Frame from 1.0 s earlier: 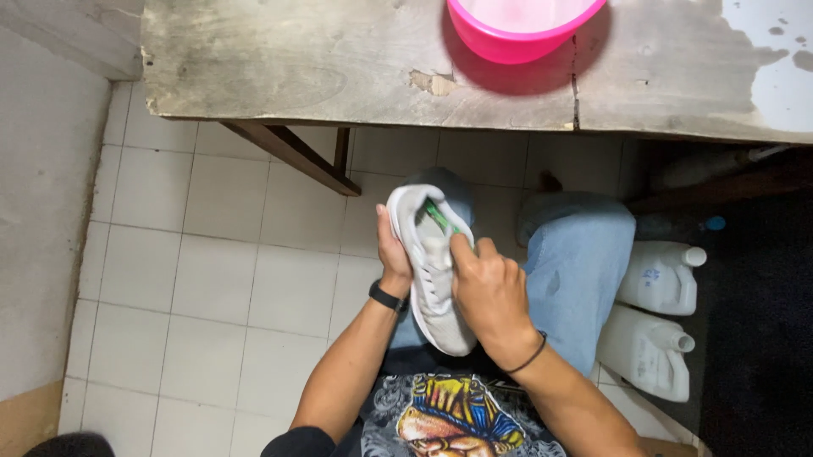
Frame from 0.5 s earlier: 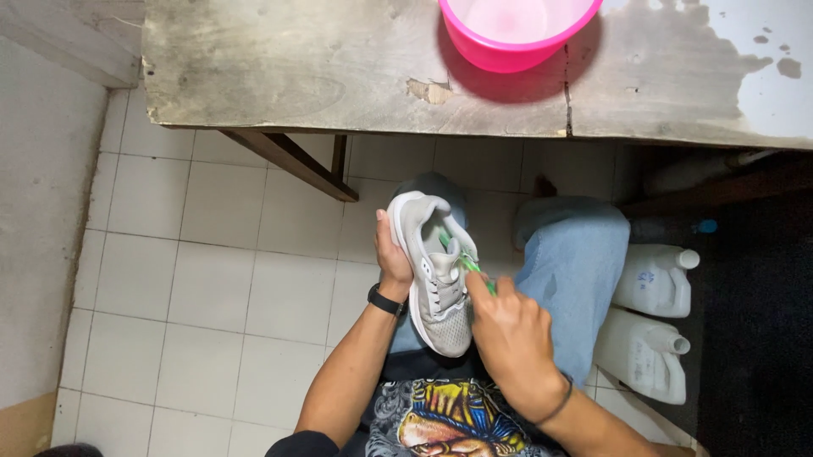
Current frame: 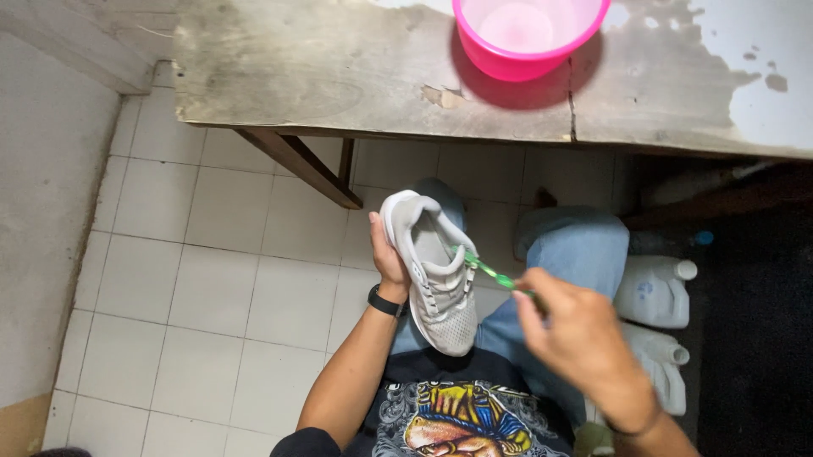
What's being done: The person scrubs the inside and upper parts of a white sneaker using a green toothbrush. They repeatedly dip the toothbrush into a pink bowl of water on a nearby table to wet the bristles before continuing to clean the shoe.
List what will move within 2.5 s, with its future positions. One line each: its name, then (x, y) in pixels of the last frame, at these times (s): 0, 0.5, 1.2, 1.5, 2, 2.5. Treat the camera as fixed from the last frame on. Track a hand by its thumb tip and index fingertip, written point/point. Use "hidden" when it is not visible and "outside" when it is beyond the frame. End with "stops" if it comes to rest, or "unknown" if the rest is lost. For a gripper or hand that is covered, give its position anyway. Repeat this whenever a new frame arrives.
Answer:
white sneaker: (434, 274) (421, 269) (437, 283) (421, 272) (419, 246) (620, 264)
green toothbrush: (502, 279) (570, 44) (570, 31) (570, 31) (570, 31) hidden
left hand: (370, 216)/(409, 202) (350, 195)/(386, 202) (383, 191)/(429, 176) (334, 214)/(381, 187) (313, 293)/(316, 272) (191, 178)/outside
right hand: (518, 300)/(521, 295) (588, 63)/(599, 49) (473, 282)/(479, 268) (478, 302)/(485, 245) (513, 308)/(491, 277) (605, 422)/(801, 313)

